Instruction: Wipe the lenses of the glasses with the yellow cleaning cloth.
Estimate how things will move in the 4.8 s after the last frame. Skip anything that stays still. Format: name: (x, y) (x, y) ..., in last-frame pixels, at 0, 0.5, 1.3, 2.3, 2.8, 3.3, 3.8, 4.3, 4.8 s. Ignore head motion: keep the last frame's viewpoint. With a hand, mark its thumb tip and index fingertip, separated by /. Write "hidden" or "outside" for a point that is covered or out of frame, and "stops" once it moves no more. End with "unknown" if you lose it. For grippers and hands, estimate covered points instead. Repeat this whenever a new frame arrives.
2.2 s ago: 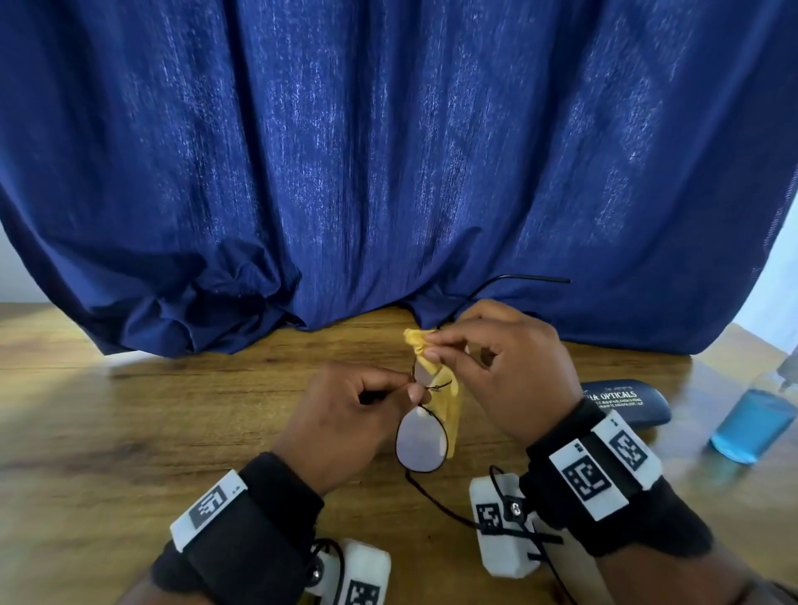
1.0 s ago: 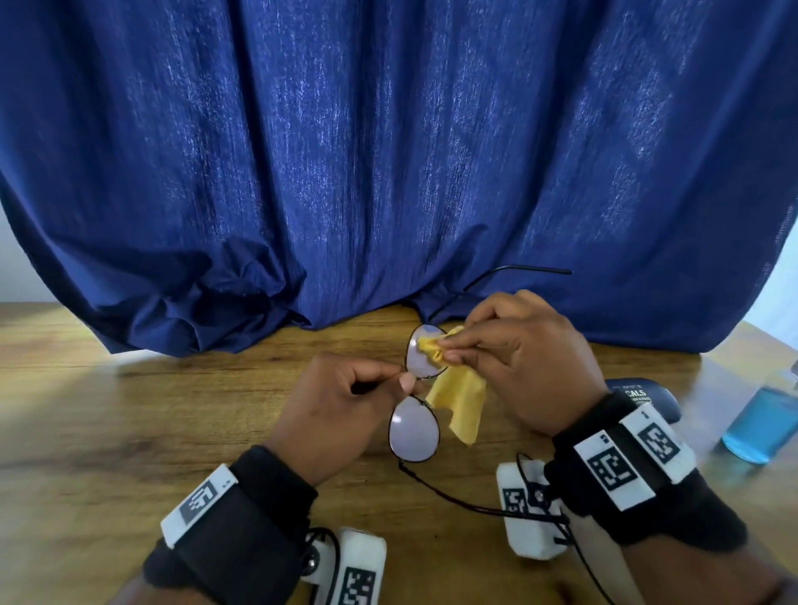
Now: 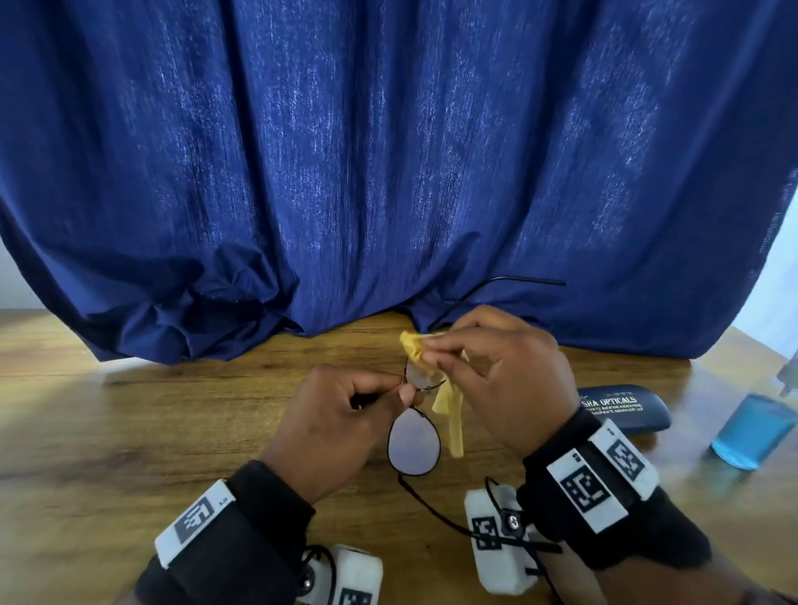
black thin-framed glasses: (416, 398) (419, 400) (432, 401) (411, 391) (429, 407) (423, 405) (410, 403) (411, 400) (425, 388)
yellow cleaning cloth: (446, 389) (452, 389) (460, 366) (457, 386) (439, 392) (413, 374) (407, 374) (402, 377) (454, 379)
left hand: (410, 387)/(424, 391) (411, 390)/(426, 393) (427, 385)/(442, 389) (402, 383)/(416, 384) (422, 398)/(435, 402) (418, 391)/(431, 403) (403, 385)/(409, 408) (398, 391)/(408, 408) (406, 389)/(432, 382)
right hand: (426, 354)/(422, 345) (430, 355)/(422, 346) (454, 317)/(468, 322) (439, 345)/(454, 346) (419, 361)/(428, 360) (419, 371)/(408, 366) (418, 378)/(406, 374) (415, 378)/(403, 375) (440, 342)/(433, 334)

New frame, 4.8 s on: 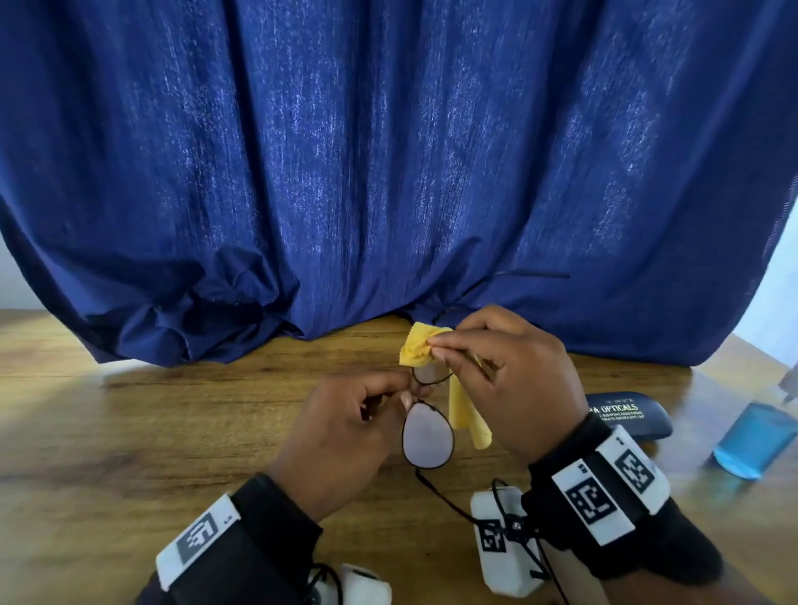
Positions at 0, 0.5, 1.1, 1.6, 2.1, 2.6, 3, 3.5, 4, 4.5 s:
black thin-framed glasses: (425, 393) (426, 393) (383, 367) (381, 368) (383, 364) (373, 358) (389, 367) (375, 355) (395, 368) (364, 352)
yellow cleaning cloth: (454, 384) (444, 382) (397, 451) (427, 443) (414, 433) (420, 430) (428, 446) (421, 440) (411, 450) (414, 441)
left hand: (406, 394)/(432, 387) (415, 383)/(427, 390) (377, 358)/(389, 370) (372, 353)/(385, 377) (369, 348)/(385, 371) (358, 344)/(376, 368) (373, 352)/(390, 375) (361, 343)/(379, 364) (382, 354)/(396, 377) (349, 337)/(365, 358)
right hand: (441, 347)/(433, 339) (441, 342)/(437, 334) (394, 436)/(386, 423) (404, 404)/(404, 392) (388, 415)/(383, 408) (405, 399)/(399, 391) (397, 400)/(391, 394) (398, 389)/(399, 386) (387, 415)/(384, 409) (399, 397)/(400, 391)

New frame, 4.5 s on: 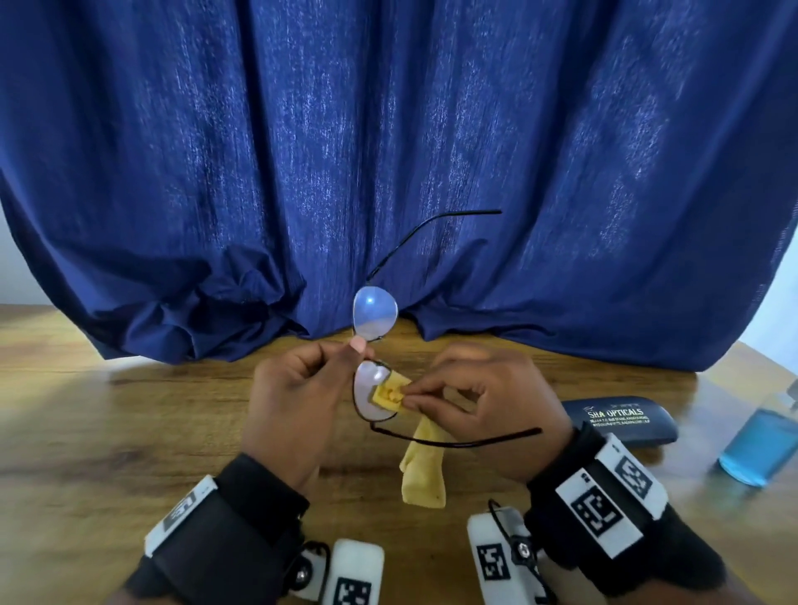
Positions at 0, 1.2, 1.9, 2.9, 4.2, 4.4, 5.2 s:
black thin-framed glasses: (372, 352) (394, 368) (406, 375) (392, 355) (398, 356) (389, 350) (408, 332)
yellow cleaning cloth: (421, 442) (429, 444) (425, 458) (437, 430) (489, 348) (425, 388) (412, 394)
left hand: (357, 336)/(372, 358) (380, 353)/(394, 379) (396, 362)/(404, 392) (380, 347)/(394, 369) (391, 359)/(387, 357) (398, 362)/(379, 375) (384, 348)/(391, 346)
right hand: (406, 397)/(407, 392) (404, 401)/(400, 396) (401, 400)/(401, 395) (407, 388)/(413, 386) (513, 296)/(511, 298) (438, 360)/(432, 355) (426, 389)/(419, 381)

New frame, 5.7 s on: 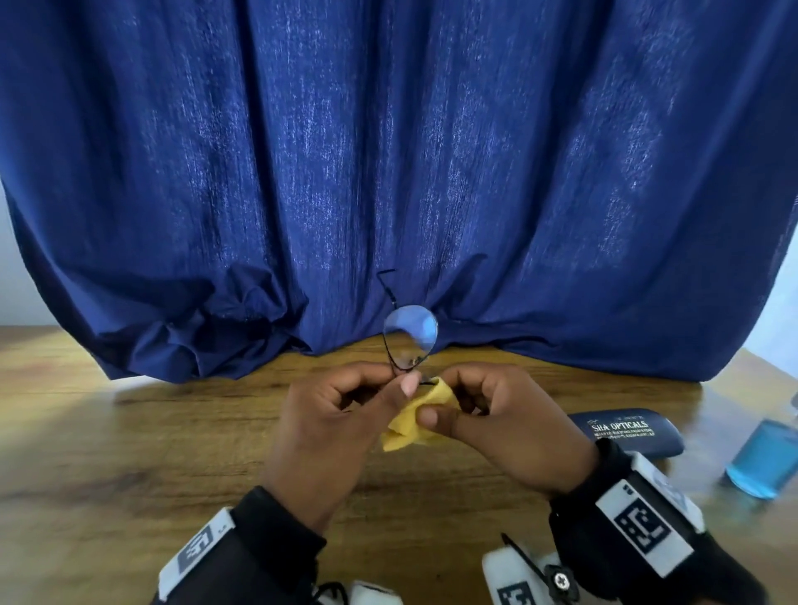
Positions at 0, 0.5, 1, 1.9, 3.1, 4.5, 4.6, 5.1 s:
black thin-framed glasses: (415, 373) (412, 371) (405, 374) (413, 375) (408, 369) (424, 382) (416, 378) (392, 365)
yellow cleaning cloth: (411, 418) (411, 426) (424, 419) (425, 414) (434, 400) (418, 448) (421, 449) (393, 441)
left hand: (414, 381)/(421, 376) (410, 379)/(421, 391) (404, 379)/(409, 401) (408, 382)/(416, 402) (399, 376)/(411, 370) (408, 380)/(420, 391) (397, 373)/(410, 383) (376, 357)/(389, 371)
right hand: (420, 417)/(423, 408) (423, 391)/(406, 410) (406, 446)/(407, 417) (395, 445)/(415, 412) (428, 374)/(420, 404) (385, 431)/(429, 443) (395, 407)/(427, 443) (393, 441)/(400, 427)

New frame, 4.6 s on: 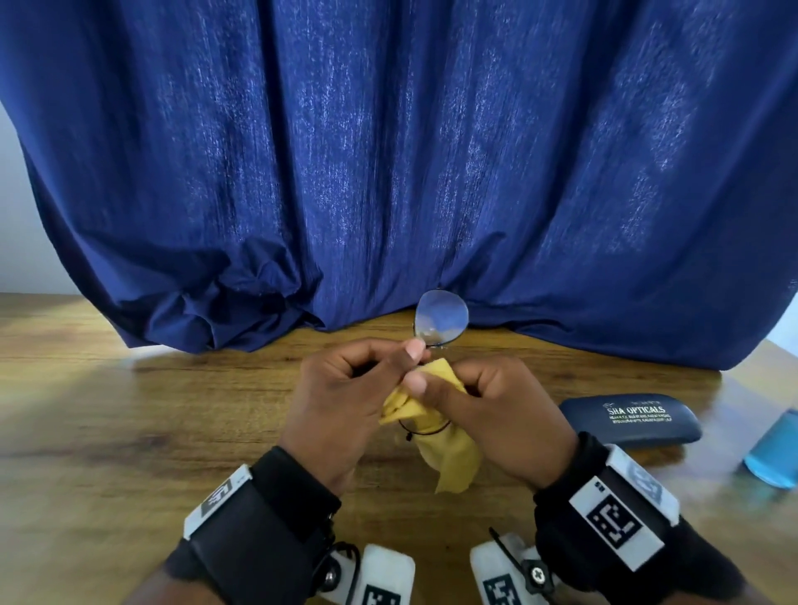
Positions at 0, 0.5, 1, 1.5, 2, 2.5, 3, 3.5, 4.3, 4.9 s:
black thin-framed glasses: (433, 352) (409, 339) (408, 333) (424, 342) (434, 349) (424, 338) (434, 344) (414, 336) (431, 332) (428, 320)
yellow cleaning cloth: (436, 422) (408, 413) (408, 407) (422, 412) (424, 420) (419, 392) (425, 393) (437, 384) (436, 378) (438, 371)
left hand: (413, 346)/(426, 357) (393, 329)/(405, 344) (395, 329)/(414, 346) (410, 337)/(425, 353) (422, 343)/(434, 365) (405, 333)/(416, 353) (414, 341)/(426, 355) (411, 346)/(430, 359) (424, 362)/(435, 363) (432, 356)/(442, 360)
right hand: (412, 379)/(441, 417) (408, 412)/(415, 400) (408, 408)/(428, 402) (405, 417)/(436, 417) (408, 417)/(445, 420) (423, 403)/(416, 349) (422, 406)/(421, 354) (433, 373)/(433, 338) (429, 383)/(427, 337) (441, 392)/(437, 327)

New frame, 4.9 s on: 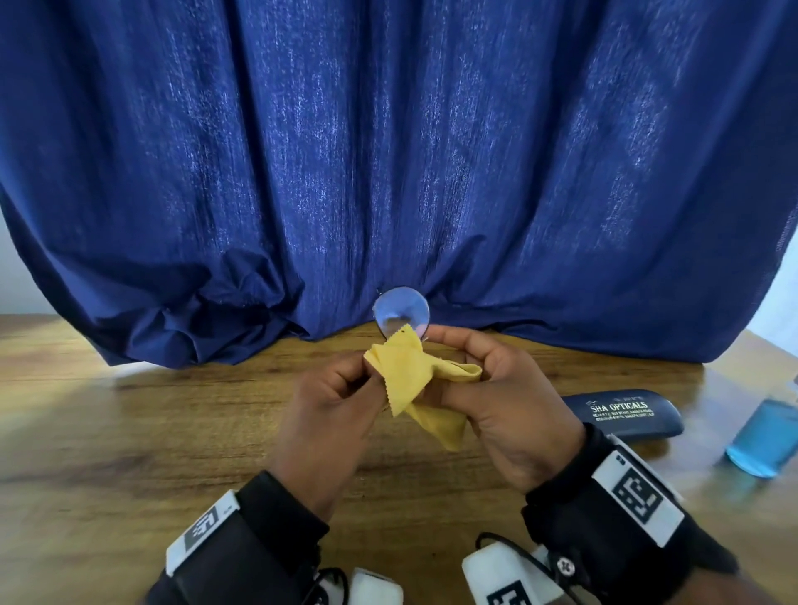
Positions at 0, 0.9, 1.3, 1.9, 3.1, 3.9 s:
black thin-framed glasses: (404, 327) (395, 352) (422, 350) (413, 366) (469, 475) (447, 433)
yellow cleaning cloth: (416, 378) (430, 360) (412, 381) (480, 323) (463, 396) (432, 368)
left hand: (407, 364)/(420, 366) (387, 360)/(395, 357) (397, 367)/(406, 357) (397, 361)/(404, 385) (458, 415)/(467, 411) (439, 389)/(430, 412)
right hand: (419, 399)/(415, 333) (429, 362)/(436, 325) (409, 391)/(407, 354) (485, 300)/(478, 310) (447, 344)/(465, 321) (433, 359)/(447, 347)

